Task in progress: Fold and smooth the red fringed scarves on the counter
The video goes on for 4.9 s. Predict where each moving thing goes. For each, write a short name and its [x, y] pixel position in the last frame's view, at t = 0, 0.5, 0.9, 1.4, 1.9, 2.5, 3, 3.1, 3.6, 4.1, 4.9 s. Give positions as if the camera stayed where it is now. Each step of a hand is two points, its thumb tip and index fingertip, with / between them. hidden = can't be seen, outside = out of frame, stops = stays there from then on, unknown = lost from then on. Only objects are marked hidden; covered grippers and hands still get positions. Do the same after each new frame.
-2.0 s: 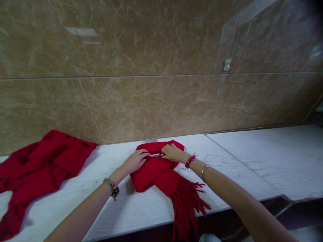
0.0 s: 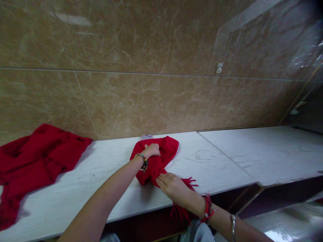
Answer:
red fringed scarf: [157, 166] [157, 168] [156, 166] [155, 166] [152, 166] [154, 167] [156, 168] [156, 166] [153, 168] [149, 167] [148, 166]
left hand: [160, 155]/[159, 153] [145, 158]/[148, 151] [138, 151]/[137, 145] [135, 147]/[133, 147] [129, 147]/[130, 144] [143, 161]/[145, 157] [151, 168]/[154, 159] [150, 166]/[155, 160] [138, 146]/[135, 145] [137, 142]/[136, 139] [136, 140]/[136, 142]
right hand: [160, 185]/[156, 183] [168, 200]/[160, 184] [174, 182]/[165, 176] [165, 136]/[165, 137] [167, 137]/[167, 137] [165, 136]/[165, 138] [165, 136]/[163, 136] [161, 139]/[159, 138] [160, 147]/[156, 144] [156, 151]/[152, 143] [169, 139]/[169, 138]

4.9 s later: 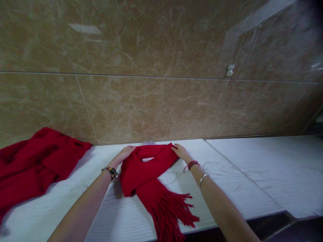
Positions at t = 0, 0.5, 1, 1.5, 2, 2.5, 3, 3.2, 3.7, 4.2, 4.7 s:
red fringed scarf: [148, 177] [149, 179] [149, 180] [150, 180] [147, 180] [153, 179] [160, 177] [160, 177] [150, 176] [152, 180] [151, 185]
left hand: [137, 148]/[137, 149] [133, 153]/[132, 152] [132, 153]/[130, 150] [134, 167]/[133, 159] [134, 171]/[138, 167] [136, 169]/[138, 163] [137, 159]/[136, 153] [137, 159]/[137, 154] [131, 157]/[131, 152] [129, 168]/[131, 168] [134, 174]/[140, 172]
right hand: [173, 148]/[172, 145] [172, 149]/[170, 147] [173, 145]/[173, 141] [168, 155]/[167, 148] [153, 188]/[154, 174] [173, 195]/[163, 181] [174, 154]/[176, 148] [173, 148]/[176, 146] [158, 156]/[155, 150] [156, 173]/[151, 168] [149, 181]/[144, 176]

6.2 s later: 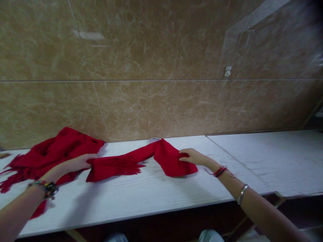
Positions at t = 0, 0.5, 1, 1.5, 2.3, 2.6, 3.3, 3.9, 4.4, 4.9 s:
red fringed scarf: [147, 153] [152, 158] [153, 161] [154, 158] [150, 160] [151, 154] [154, 150] stops
right hand: [180, 160]/[179, 158] [224, 138]/[224, 134] [219, 145]/[219, 140] [206, 134]/[204, 133] [180, 153]/[181, 152] [183, 146]/[181, 146] [186, 141]/[183, 138] [179, 149]/[176, 145] [184, 145]/[179, 142] [183, 145]/[185, 146]

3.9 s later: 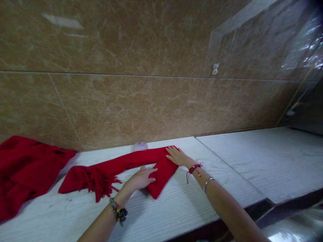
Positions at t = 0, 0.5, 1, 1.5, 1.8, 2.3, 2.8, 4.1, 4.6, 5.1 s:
red fringed scarf: [136, 159] [135, 160] [136, 160] [136, 160] [135, 161] [140, 162] [137, 164] [157, 171] [157, 169] [153, 166]
left hand: [154, 179]/[157, 169] [153, 174]/[156, 163] [149, 179]/[155, 166] [158, 183]/[159, 167] [159, 185]/[158, 167] [93, 170]/[83, 165] unknown
right hand: [167, 156]/[164, 151] [172, 151]/[167, 147] [171, 151]/[174, 152] [170, 148]/[168, 141] [170, 150]/[169, 143] [160, 164]/[158, 155] [146, 173]/[141, 170] [164, 162]/[162, 162] [158, 157]/[158, 156] [169, 155]/[166, 156]

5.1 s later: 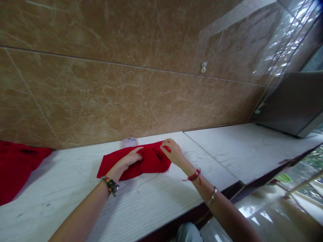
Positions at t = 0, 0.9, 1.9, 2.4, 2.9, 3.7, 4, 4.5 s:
red fringed scarf: [144, 161] [146, 160] [156, 160] [164, 161] [164, 166] [144, 176] [144, 175] [145, 177]
left hand: [143, 160]/[145, 148] [142, 159]/[146, 149] [150, 161]/[153, 148] [160, 166]/[161, 150] [141, 153]/[139, 145] [97, 167]/[111, 162] [106, 172]/[115, 167] [109, 163]/[114, 154]
right hand: [160, 149]/[157, 150] [160, 157]/[152, 156] [185, 148]/[177, 147] [204, 153]/[192, 148] [188, 161]/[183, 150] [153, 177]/[143, 166] [157, 176]/[145, 164] [163, 172]/[152, 163]

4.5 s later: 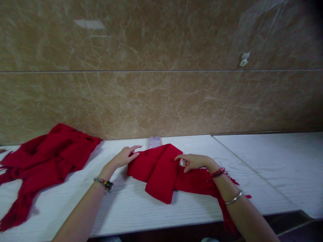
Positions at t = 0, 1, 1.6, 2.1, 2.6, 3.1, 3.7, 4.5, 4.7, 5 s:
red fringed scarf: [168, 173] [166, 168] [165, 163] [165, 164] [163, 163] [164, 164] [167, 167] [168, 162] [170, 165] [169, 166]
left hand: [139, 154]/[142, 148] [135, 153]/[135, 145] [135, 149]/[133, 143] [142, 168]/[145, 155] [143, 163]/[147, 153] [156, 166]/[158, 154] [163, 159]/[166, 151] [164, 168]/[168, 159] [164, 171]/[167, 162] [162, 172]/[166, 161]
right hand: [187, 172]/[175, 162] [173, 144]/[172, 144] [169, 142]/[171, 143] [175, 144]/[175, 139] [171, 142]/[173, 136] [177, 166]/[175, 157] [176, 149]/[178, 147] [180, 168]/[176, 156] [185, 179]/[180, 169] [196, 176]/[190, 167]

